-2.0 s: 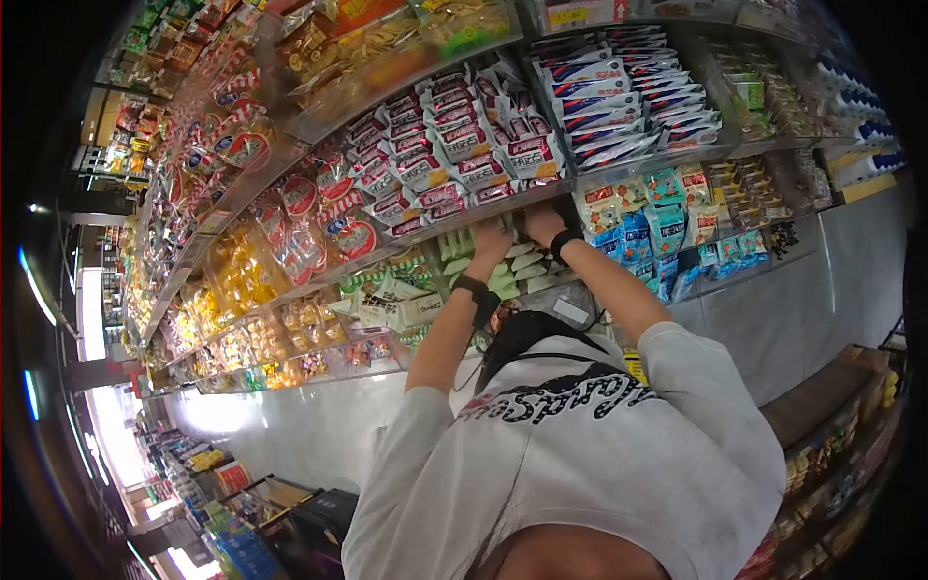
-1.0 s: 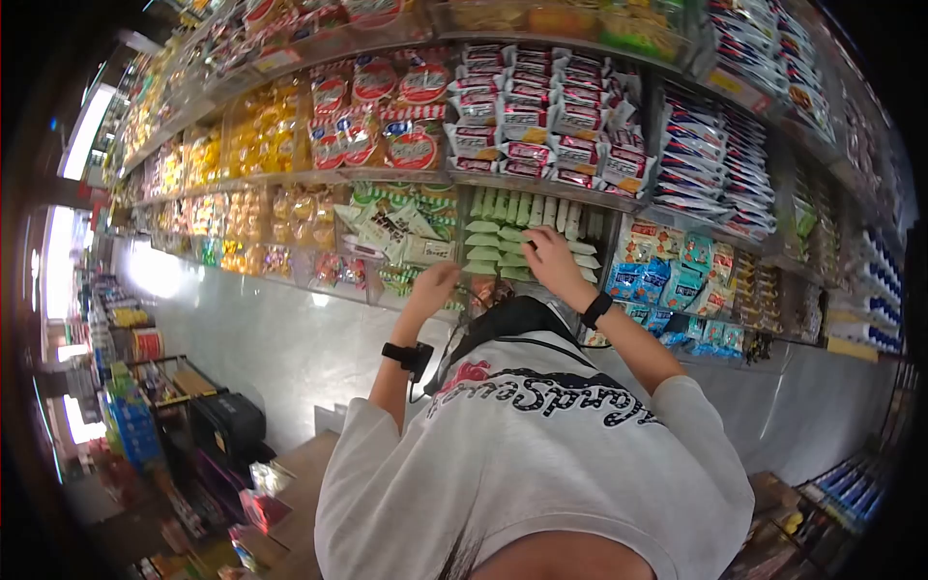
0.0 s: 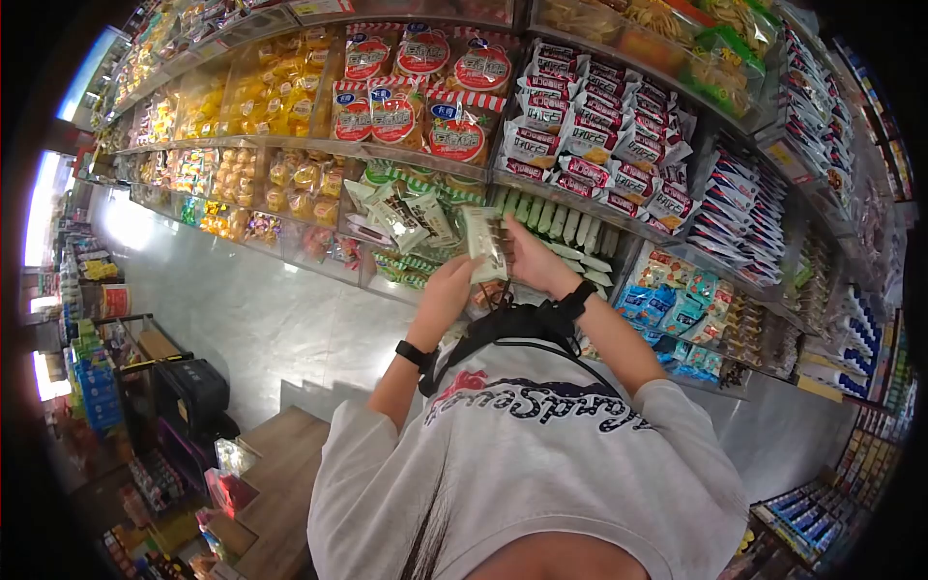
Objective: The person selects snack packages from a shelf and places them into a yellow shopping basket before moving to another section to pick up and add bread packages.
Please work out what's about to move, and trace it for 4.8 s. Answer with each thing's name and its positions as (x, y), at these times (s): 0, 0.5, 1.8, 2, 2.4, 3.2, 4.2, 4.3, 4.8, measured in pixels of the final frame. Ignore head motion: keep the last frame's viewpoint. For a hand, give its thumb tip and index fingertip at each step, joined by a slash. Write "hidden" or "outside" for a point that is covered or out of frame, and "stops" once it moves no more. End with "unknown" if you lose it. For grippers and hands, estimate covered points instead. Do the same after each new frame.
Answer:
pale green snack packets: (486, 244) (566, 240) (575, 269) (589, 268) (614, 248) (601, 241) hidden hidden hidden
left hand: (468, 276)/(480, 259) (432, 225)/(429, 201) (553, 296)/(551, 280) (572, 301)/(581, 282) (598, 269)/(601, 257) (598, 255)/(594, 248) (370, 237)/(374, 232) (384, 236)/(388, 240) (416, 221)/(407, 227)
right hand: (500, 227)/(484, 236) (577, 234)/(572, 231) (589, 274)/(579, 260) (600, 268)/(586, 262) (628, 249)/(621, 244) (600, 236)/(612, 226) (599, 237)/(618, 224) (583, 237)/(596, 219) (474, 275)/(480, 264)

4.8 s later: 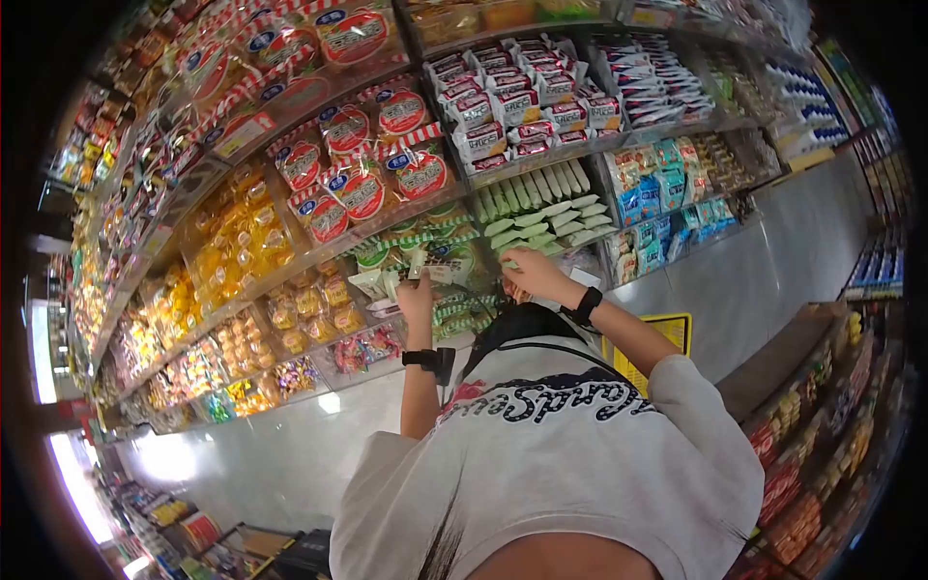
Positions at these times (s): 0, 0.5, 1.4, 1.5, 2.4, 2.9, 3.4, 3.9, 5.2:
pale green snack packets: (420, 268) (456, 254) (532, 201) (557, 189) (580, 180) hidden hidden hidden hidden
pale green snack packet: hidden hidden hidden hidden hidden (418, 280) (418, 280) (412, 281) (498, 210)
pale green snack packet: hidden hidden hidden hidden hidden (369, 283) (369, 283) (375, 281) (386, 325)
left hand: (427, 270)/(423, 281) (459, 266)/(455, 280) (541, 196)/(530, 210) (563, 186)/(552, 197) (561, 188)/(560, 190) (423, 256)/(423, 254) (369, 305)/(364, 300) (389, 281)/(356, 284) (348, 315)/(367, 300)
right hand: (506, 272)/(504, 261) (486, 283)/(480, 274) (555, 229)/(558, 209) (577, 224)/(582, 203) (585, 190)/(588, 178) (587, 220)/(581, 199) (552, 248)/(546, 237) (429, 290)/(409, 263) (488, 203)/(500, 194)

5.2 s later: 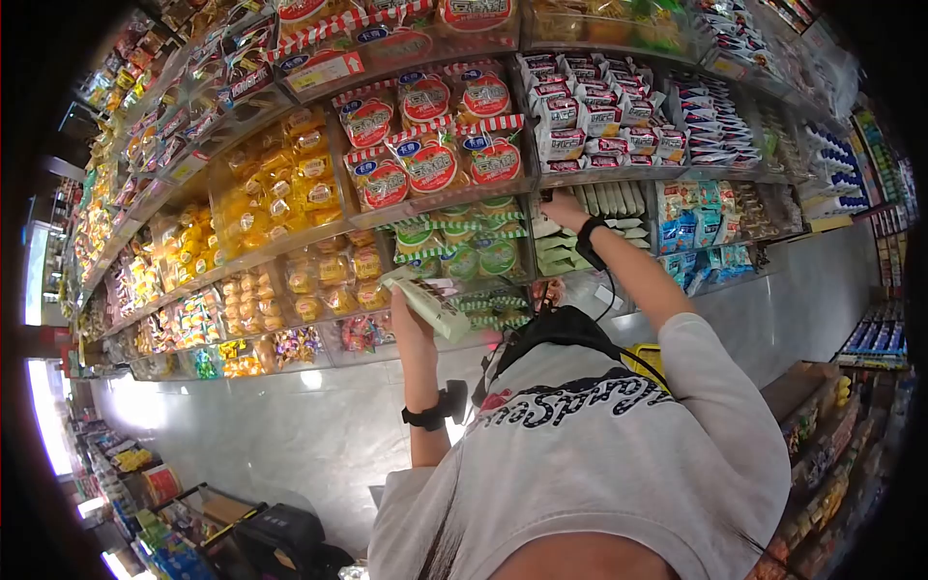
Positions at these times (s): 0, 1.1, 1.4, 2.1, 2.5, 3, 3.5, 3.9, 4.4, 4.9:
pale green snack packet: (429, 306) (493, 290) (560, 230) (593, 240) (580, 201) (567, 203) stops
pink snack packet: (430, 285) (430, 285) (430, 285) (430, 285) (430, 285) (430, 285) (417, 282) (433, 284) (419, 277) (475, 251)
pink snack packet: hidden (434, 292) (434, 292) (434, 292) (434, 292) (434, 292) hidden hidden hidden (480, 260)
left hand: (393, 288)/(414, 277) (496, 293)/(494, 286) (567, 236)/(555, 228) (578, 258)/(566, 248) (488, 310)/(480, 306) (438, 307)/(434, 302) (458, 283)/(451, 273) (460, 293)/(452, 279) (458, 284)/(458, 276) (487, 290)/(499, 275)
right hand: (539, 206)/(550, 200) (563, 228)/(555, 223) (568, 237)/(556, 242) (602, 246)/(597, 248) (590, 191)/(589, 191) (586, 193)/(581, 182) (590, 216)/(586, 210) (589, 225)/(583, 221) (574, 257)/(574, 254) (568, 259)/(549, 284)

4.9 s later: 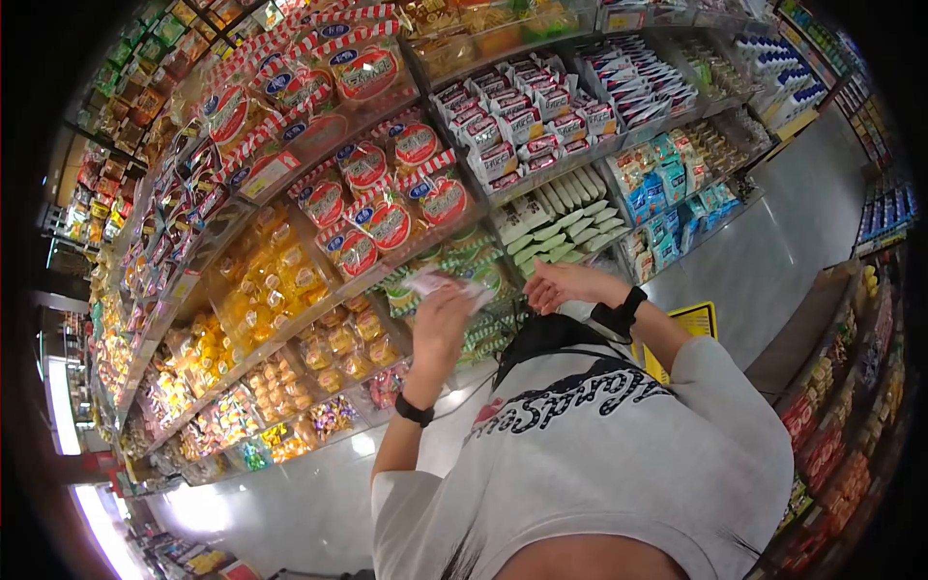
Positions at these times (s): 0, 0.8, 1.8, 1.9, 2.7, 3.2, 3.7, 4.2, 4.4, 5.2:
pink snack packet: (447, 287) (590, 228) (548, 204) (548, 204) (595, 185) (588, 224) (570, 190) (552, 197) stops
pink snack packet: (450, 294) (598, 232) (575, 190) stops
left hand: (465, 319)/(471, 302) (571, 290)/(577, 276) unknown
right hand: (536, 264)/(529, 293) (593, 218)/(584, 212) (568, 175)/(563, 174) (568, 178)/(566, 174) (602, 187)/(591, 162) (613, 236)/(586, 206) (576, 196)/(576, 168) (564, 188)/(562, 174) (560, 184)/(559, 176) (584, 196)/(569, 182)

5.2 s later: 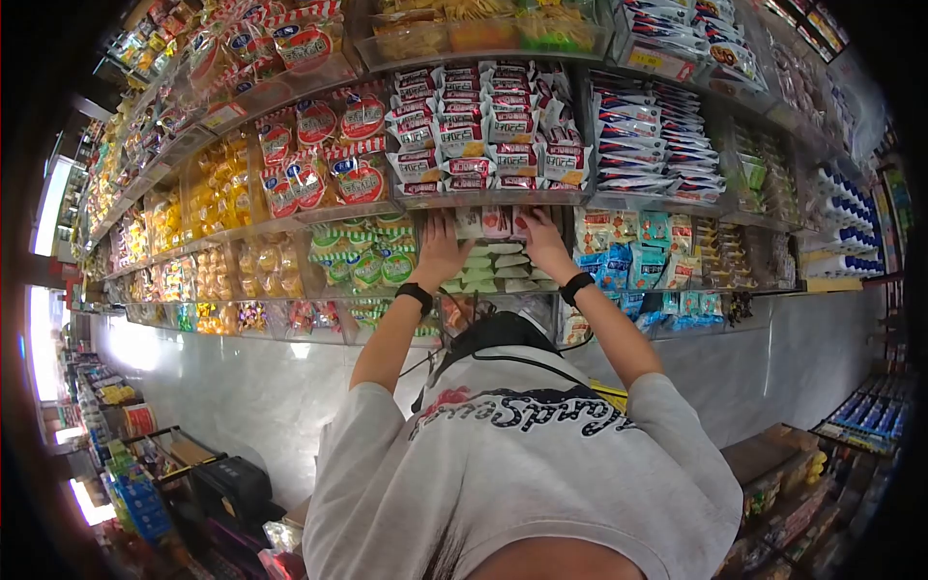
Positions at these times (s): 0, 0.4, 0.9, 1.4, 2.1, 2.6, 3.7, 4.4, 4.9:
pale green snack packet: (468, 222) (468, 222) (468, 222) (468, 222) (468, 222) (468, 222) (468, 222) (471, 221) (461, 267)
left hand: (471, 241)/(444, 210) (461, 251)/(444, 224) (397, 307)/(395, 298) (360, 339)/(359, 327) (342, 378)/(337, 366) (341, 375)/(336, 364) (422, 299)/(437, 276) (417, 288)/(439, 276) (415, 288)/(436, 280)
right hand: (529, 235)/(521, 214) (537, 250)/(524, 220) (567, 279)/(566, 258) (521, 372)/(541, 362) (450, 311)/(449, 296) (451, 292)/(450, 287) (477, 226)/(480, 219) (463, 197)/(474, 191) (468, 274)/(472, 261)

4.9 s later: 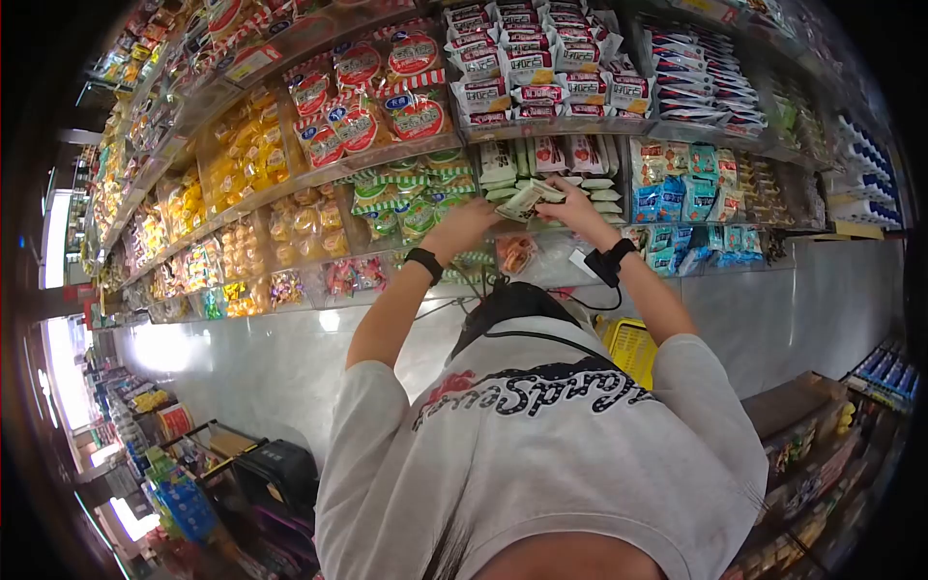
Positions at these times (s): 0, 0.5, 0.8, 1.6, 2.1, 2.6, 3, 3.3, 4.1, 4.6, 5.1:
pale green snack packet: (497, 161) (497, 161) (497, 161) (497, 161) (497, 154) (560, 226) (571, 217) (590, 218) (609, 225) (533, 156) (546, 157)
pale green snack packet: (529, 200) (525, 230) (511, 228) (503, 230) (503, 230) (502, 227) (502, 224) (512, 204) (510, 156) (496, 155) (507, 156)
left hand: (480, 227)/(501, 217) (482, 225)/(503, 216) (483, 224)/(501, 215) (486, 191)/(496, 175) (497, 166)/(506, 149) (535, 244)/(558, 220) (498, 236)/(497, 228) (494, 183)/(494, 182) (530, 179)/(525, 157) (520, 176)/(510, 137) (540, 179)/(530, 144)
right hand: (538, 206)/(540, 193) (533, 236)/(533, 224) (520, 232)/(518, 218) (531, 239)/(527, 222) (591, 237)/(592, 231) (580, 207)/(563, 206) (582, 201)/(577, 195) (600, 209)/(596, 201) (608, 226)/(617, 204) (542, 155)/(548, 136) (565, 173)/(558, 152)

